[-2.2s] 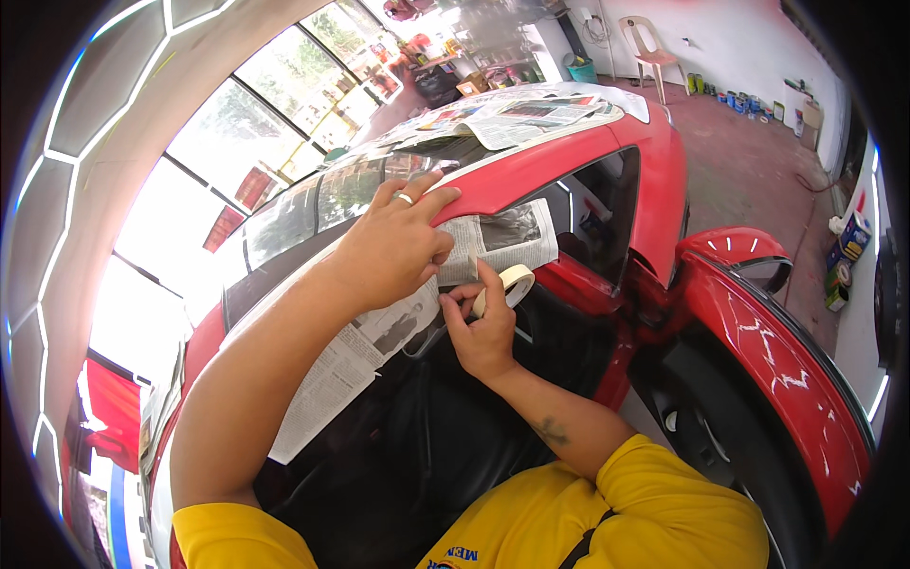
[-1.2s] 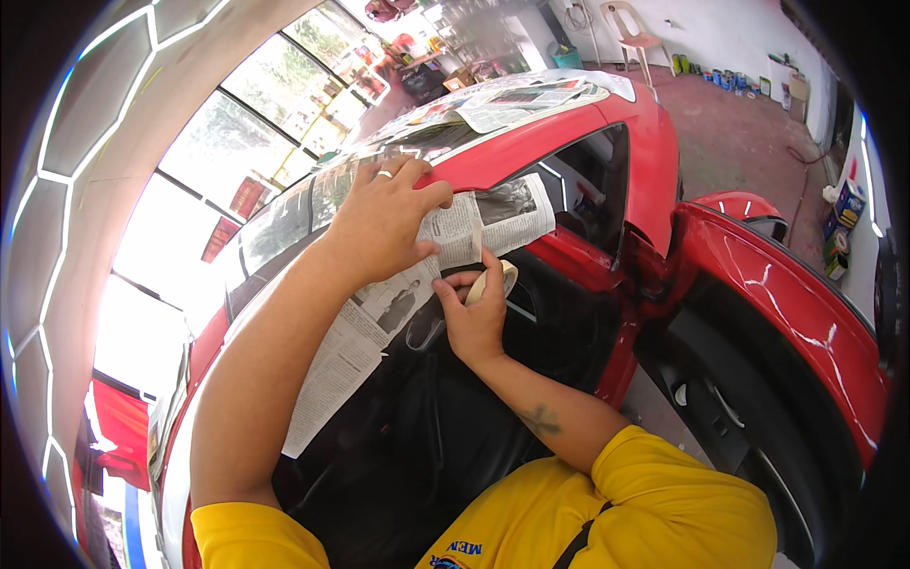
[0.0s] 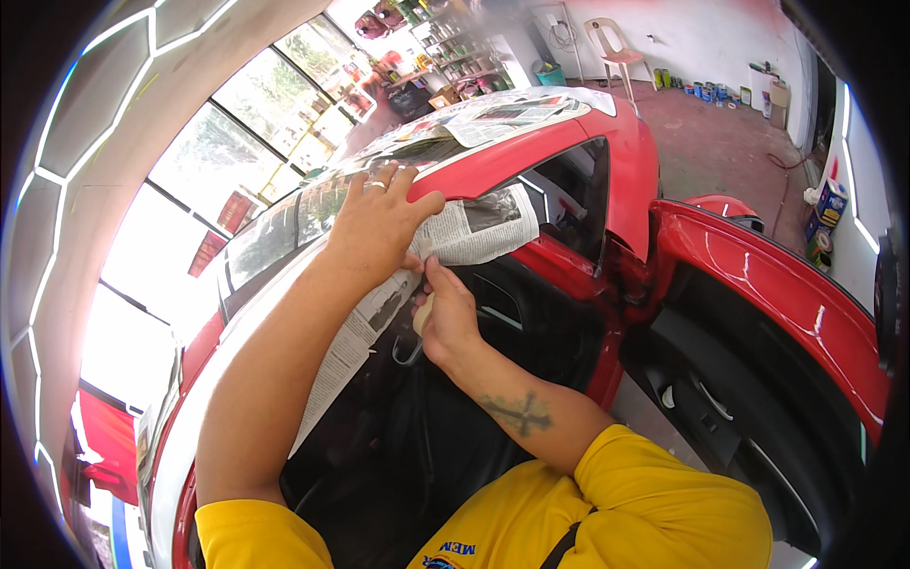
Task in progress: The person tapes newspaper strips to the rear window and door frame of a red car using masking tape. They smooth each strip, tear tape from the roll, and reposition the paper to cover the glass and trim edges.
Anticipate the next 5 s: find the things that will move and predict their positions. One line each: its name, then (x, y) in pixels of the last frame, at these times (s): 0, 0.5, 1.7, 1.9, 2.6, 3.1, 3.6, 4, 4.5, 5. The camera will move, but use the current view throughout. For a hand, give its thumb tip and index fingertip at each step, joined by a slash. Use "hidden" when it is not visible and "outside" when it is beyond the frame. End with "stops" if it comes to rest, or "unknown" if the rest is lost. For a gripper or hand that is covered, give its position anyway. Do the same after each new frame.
roll of cream masking tape: (425, 314) (425, 315) (545, 338) (542, 355) (542, 417) (524, 413) (535, 336) (573, 228) (560, 193) (558, 184)
black-and-white newspaper strip: (377, 303) (375, 296) (362, 315) stops
short strip of masking tape: hidden hidden hidden hidden hidden hidden (499, 377) (449, 333) (499, 211) (489, 203)
left hand: (414, 264)/(434, 205) (416, 239)/(432, 201) (524, 383)/(506, 352) (533, 394)/(519, 358) (513, 426)/(512, 411) (492, 412)/(488, 410) (487, 391)/(479, 395) (434, 357)/(423, 364) (481, 227)/(471, 229) (475, 211)/(470, 221)
right hand: (433, 256)/(419, 266) (424, 250)/(411, 270) (542, 381)/(573, 280) (546, 394)/(556, 304) (534, 450)/(510, 391) (521, 423)/(499, 369) (515, 355)/(492, 328) (581, 216)/(595, 187) (504, 212)/(506, 207) (490, 206)/(501, 204)

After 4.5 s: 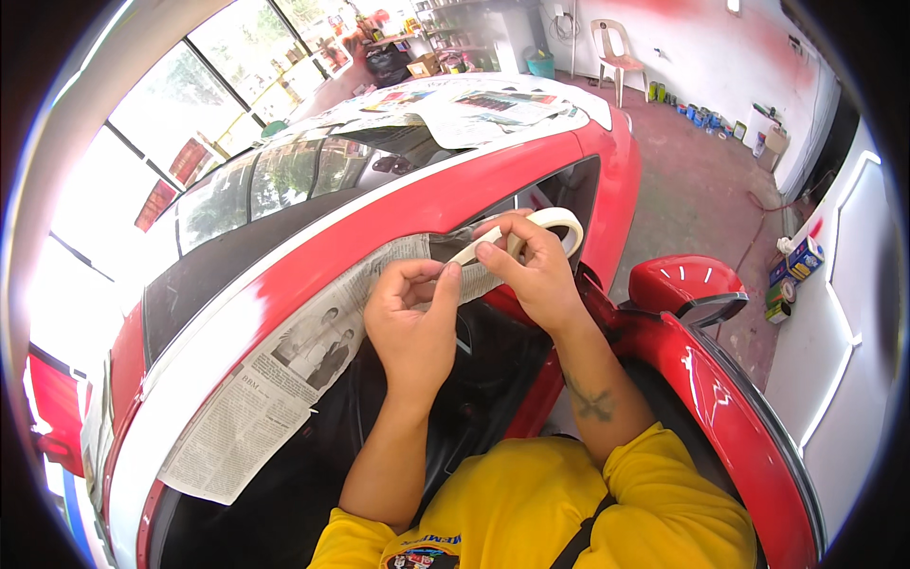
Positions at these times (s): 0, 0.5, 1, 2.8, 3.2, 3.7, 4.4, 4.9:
roll of cream masking tape: (550, 236) (548, 221) (548, 218) (559, 225) (553, 240) (544, 366) hidden hidden
short strip of masking tape: (473, 249) (463, 232) (464, 231) (463, 230) (456, 229) hidden hidden hidden
left hand: (449, 268)/(437, 267) (443, 241)/(436, 251) (443, 239)/(435, 248) (472, 298)/(469, 249) (481, 307)/(465, 246) (457, 435)/(438, 404) outside/(403, 563) outside
right hand: (479, 247)/(481, 238) (463, 233)/(476, 231) (462, 232)/(479, 232) (487, 234)/(483, 215) (485, 251)/(475, 222) (500, 388)/(500, 365) (513, 488)/(513, 475) (555, 500)/(553, 489)

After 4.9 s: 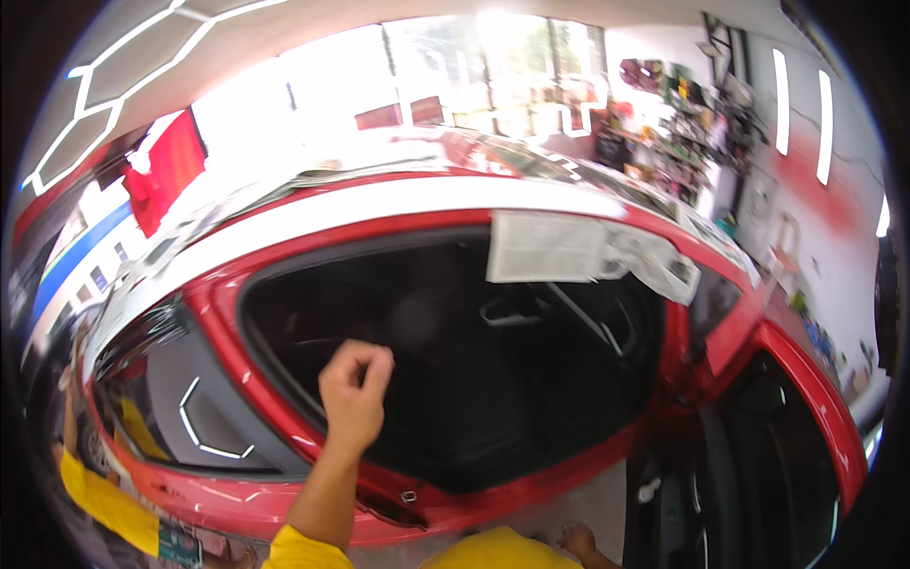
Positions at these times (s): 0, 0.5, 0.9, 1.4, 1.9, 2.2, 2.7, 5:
roll of cream masking tape: hidden outside outside outside hidden hidden outside (747, 331)
red car door with tinted window: (739, 462) (739, 462) (739, 462) outside (609, 523) (539, 517) (495, 547) outside
newspaper sheet with colour photos: hidden hidden hidden hidden outside outside outside (610, 564)
left hand: (387, 363)/(387, 366) (523, 516)/(529, 508) outside outside unknown
right hand: (558, 539)/(561, 531) outside unknown

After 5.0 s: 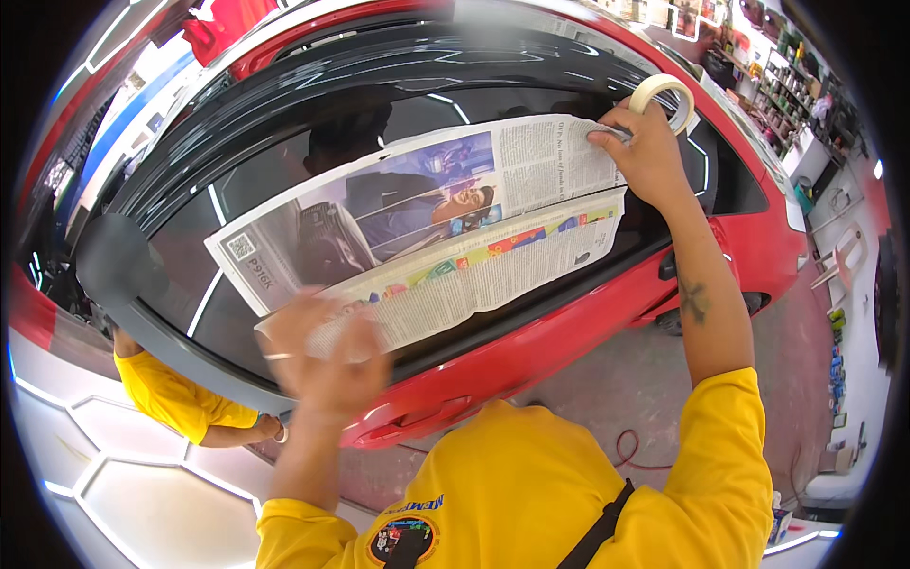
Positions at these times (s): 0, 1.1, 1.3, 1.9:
roll of cream masking tape: (661, 105) (670, 224) stops
left hand: (368, 317)/(367, 296) (398, 321)/(373, 275) (351, 337)/(325, 296) (268, 332)/(271, 312)
right hand: (596, 136)/(605, 128) (630, 220)/(634, 192) (633, 214)/(637, 187) (636, 213)/(641, 187)

